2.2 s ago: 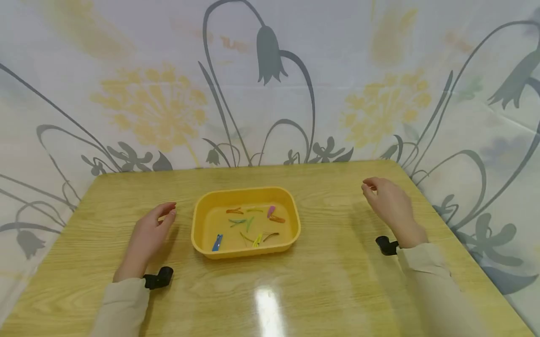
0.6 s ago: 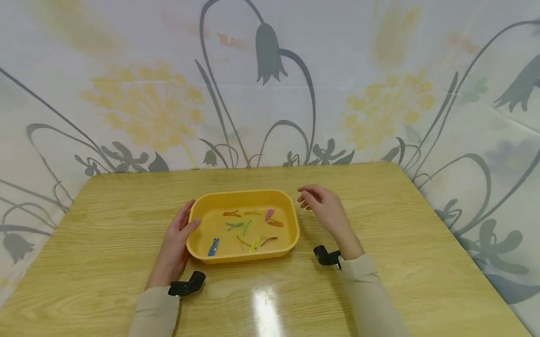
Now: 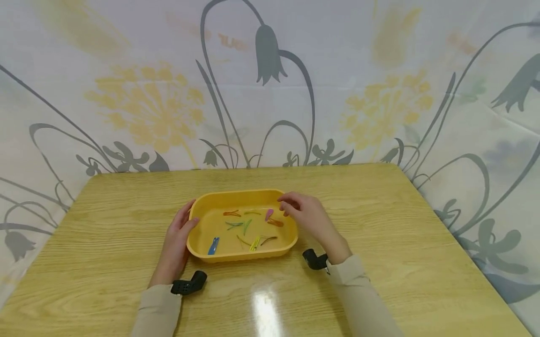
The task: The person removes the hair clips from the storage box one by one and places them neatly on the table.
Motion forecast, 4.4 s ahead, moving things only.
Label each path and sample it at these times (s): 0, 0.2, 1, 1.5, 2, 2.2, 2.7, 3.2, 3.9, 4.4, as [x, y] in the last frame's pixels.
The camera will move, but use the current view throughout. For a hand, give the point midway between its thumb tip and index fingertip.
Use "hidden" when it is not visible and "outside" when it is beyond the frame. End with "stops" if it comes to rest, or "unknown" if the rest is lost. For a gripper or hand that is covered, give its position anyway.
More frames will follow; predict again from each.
dark red hair clip: [269, 240] [269, 240] [269, 240] [269, 240] [263, 237] [261, 234] [260, 228] [259, 230] [268, 224] [273, 218]
right hand: [281, 203] [276, 209] [267, 228] [266, 235] [266, 233] [266, 230] [264, 226] [265, 226] [270, 222] [277, 215]

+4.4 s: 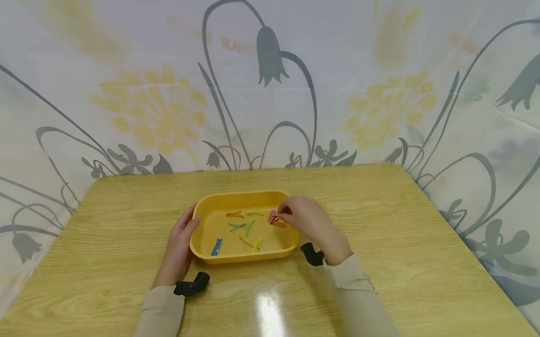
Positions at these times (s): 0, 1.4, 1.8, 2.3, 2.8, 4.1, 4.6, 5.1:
dark red hair clip: [275, 219] [293, 204] [296, 201] [301, 197] [308, 200] [321, 209] stops
right hand: [280, 217] [299, 205] [304, 203] [310, 199] [314, 201] [324, 209] stops

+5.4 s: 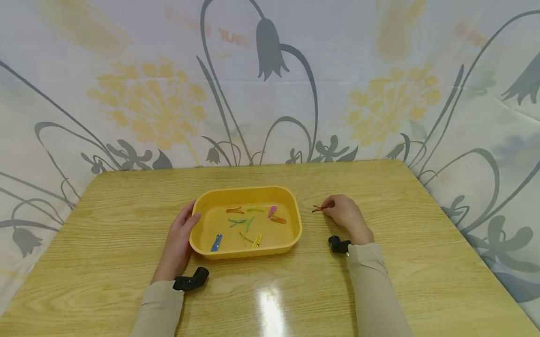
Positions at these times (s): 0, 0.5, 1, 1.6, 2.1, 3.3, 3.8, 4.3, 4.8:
right hand: [325, 208] [325, 206] [323, 200] [311, 196] [304, 194] [266, 213] [258, 223] [257, 228] [258, 230]

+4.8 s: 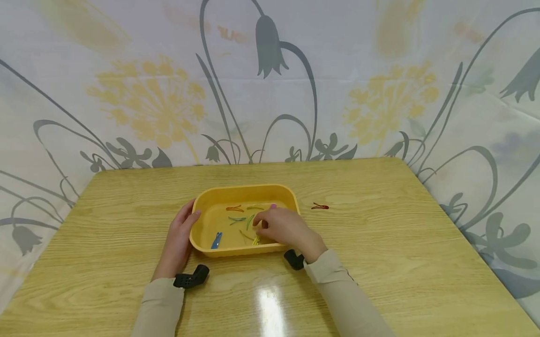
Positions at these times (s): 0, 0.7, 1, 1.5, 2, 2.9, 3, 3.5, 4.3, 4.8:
bright yellow hair clip: [256, 240] [255, 238] [254, 235] [252, 231] [250, 228] [256, 218] [257, 216] [264, 209] [279, 201] [288, 196]
right hand: [258, 228] [265, 233] [264, 232] [260, 228] [255, 226] [262, 219] [263, 217] [269, 211] [283, 202] [292, 198]

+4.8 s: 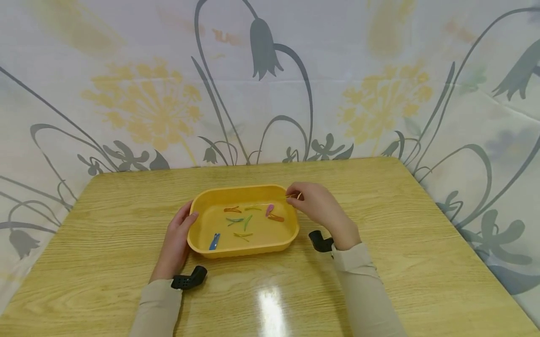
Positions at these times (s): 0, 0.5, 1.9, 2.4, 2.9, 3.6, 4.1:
bright yellow hair clip: [284, 197] [291, 195] [308, 196] [317, 194] [321, 198] [322, 203] [322, 203]
right hand: [288, 199] [297, 196] [314, 197] [321, 195] [325, 198] [326, 203] [326, 204]

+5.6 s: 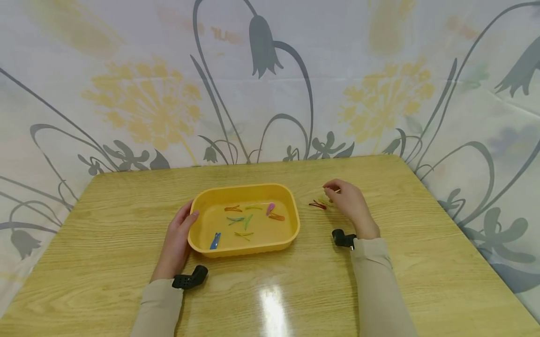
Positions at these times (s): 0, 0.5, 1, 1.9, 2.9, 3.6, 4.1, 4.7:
right hand: [326, 188] [317, 186] [307, 183] [274, 195] [249, 210] [245, 220] [241, 227] [243, 234]

